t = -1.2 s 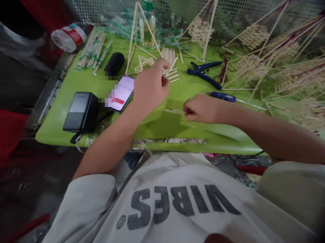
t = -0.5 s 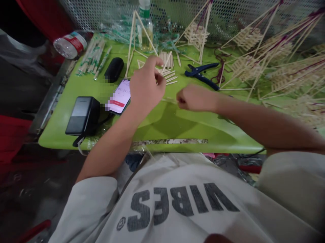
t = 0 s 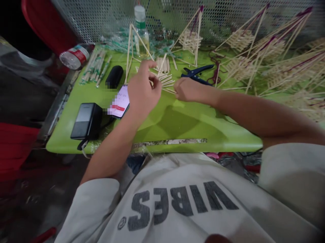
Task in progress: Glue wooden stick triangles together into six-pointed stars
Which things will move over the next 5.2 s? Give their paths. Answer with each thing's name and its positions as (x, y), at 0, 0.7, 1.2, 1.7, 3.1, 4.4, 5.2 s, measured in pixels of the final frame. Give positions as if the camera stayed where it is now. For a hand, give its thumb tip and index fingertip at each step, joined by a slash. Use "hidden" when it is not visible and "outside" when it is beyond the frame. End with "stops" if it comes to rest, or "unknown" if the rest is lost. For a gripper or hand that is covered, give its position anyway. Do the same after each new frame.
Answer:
short wooden stick: (161, 67) (161, 72) (170, 103) (168, 111) (173, 110) stops
short wooden stick: (171, 89) (174, 98) (184, 107) (179, 107) (181, 111) (183, 112) (184, 113)
short wooden stick: (168, 91) (171, 99) (182, 109) (180, 114) (178, 121) stops
left hand: (160, 79)/(158, 67) (164, 87)/(165, 74) (163, 109)/(166, 106) (166, 110)/(168, 108) (163, 119)/(167, 120) (163, 120)/(167, 120) (166, 124)/(165, 119)
right hand: (178, 95)/(178, 100) (182, 102)/(183, 105) (192, 112)/(193, 116) (185, 116)/(185, 118) (188, 119)/(185, 123) (189, 121)/(186, 124) (192, 120)/(184, 122)

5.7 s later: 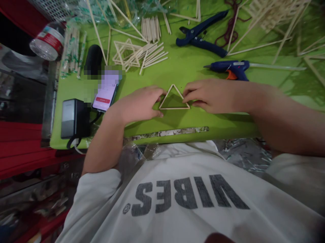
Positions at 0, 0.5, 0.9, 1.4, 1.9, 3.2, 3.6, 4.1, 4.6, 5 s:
blue hot glue gun: (231, 68) (231, 68) (231, 68) (231, 68) (234, 47) (228, 89) (233, 97) stops
left hand: (161, 115)/(163, 104) (160, 114)/(164, 103) (159, 114)/(161, 99) (152, 98)/(157, 97) (154, 97)/(157, 101) (153, 96)/(155, 96) stops

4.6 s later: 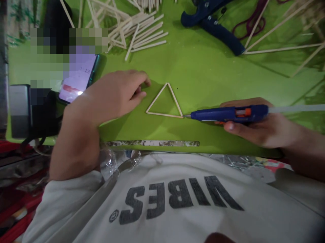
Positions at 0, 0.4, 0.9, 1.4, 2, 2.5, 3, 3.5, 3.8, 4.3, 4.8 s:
short wooden stick: (165, 115) (165, 115) (165, 115) (165, 115) (165, 115) (165, 115) (165, 115) (165, 115) (165, 115) (165, 115) (173, 116)
left hand: (143, 94)/(144, 89) (144, 94)/(145, 90) (147, 95)/(150, 90) (148, 95)/(153, 90) (151, 94)/(154, 90) (149, 96)/(154, 90) (149, 95)/(153, 91) (149, 96)/(153, 90) (150, 95)/(153, 89) (164, 118)/(164, 111) (168, 112)/(163, 115)

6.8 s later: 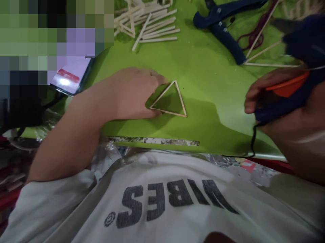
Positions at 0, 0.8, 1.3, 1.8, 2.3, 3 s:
blue hot glue gun: (305, 57) (225, 69) (224, 72) (223, 73) (225, 73) (222, 76)
left hand: (160, 109)/(164, 84) (151, 105)/(164, 89) (152, 104)/(164, 86) (151, 111)/(164, 87) stops
right hand: outside/(249, 99) (211, 77)/(210, 87) (209, 81)/(207, 91) (208, 84)/(208, 94) (208, 86)/(210, 92) (206, 89)/(210, 96)

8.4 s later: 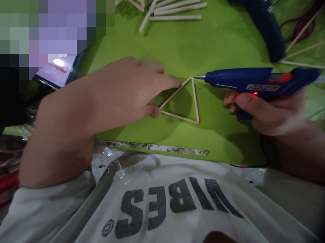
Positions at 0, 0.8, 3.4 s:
blue hot glue gun: (259, 82) (250, 84) hidden
right hand: (232, 99)/(229, 98) (226, 99)/(222, 97) unknown

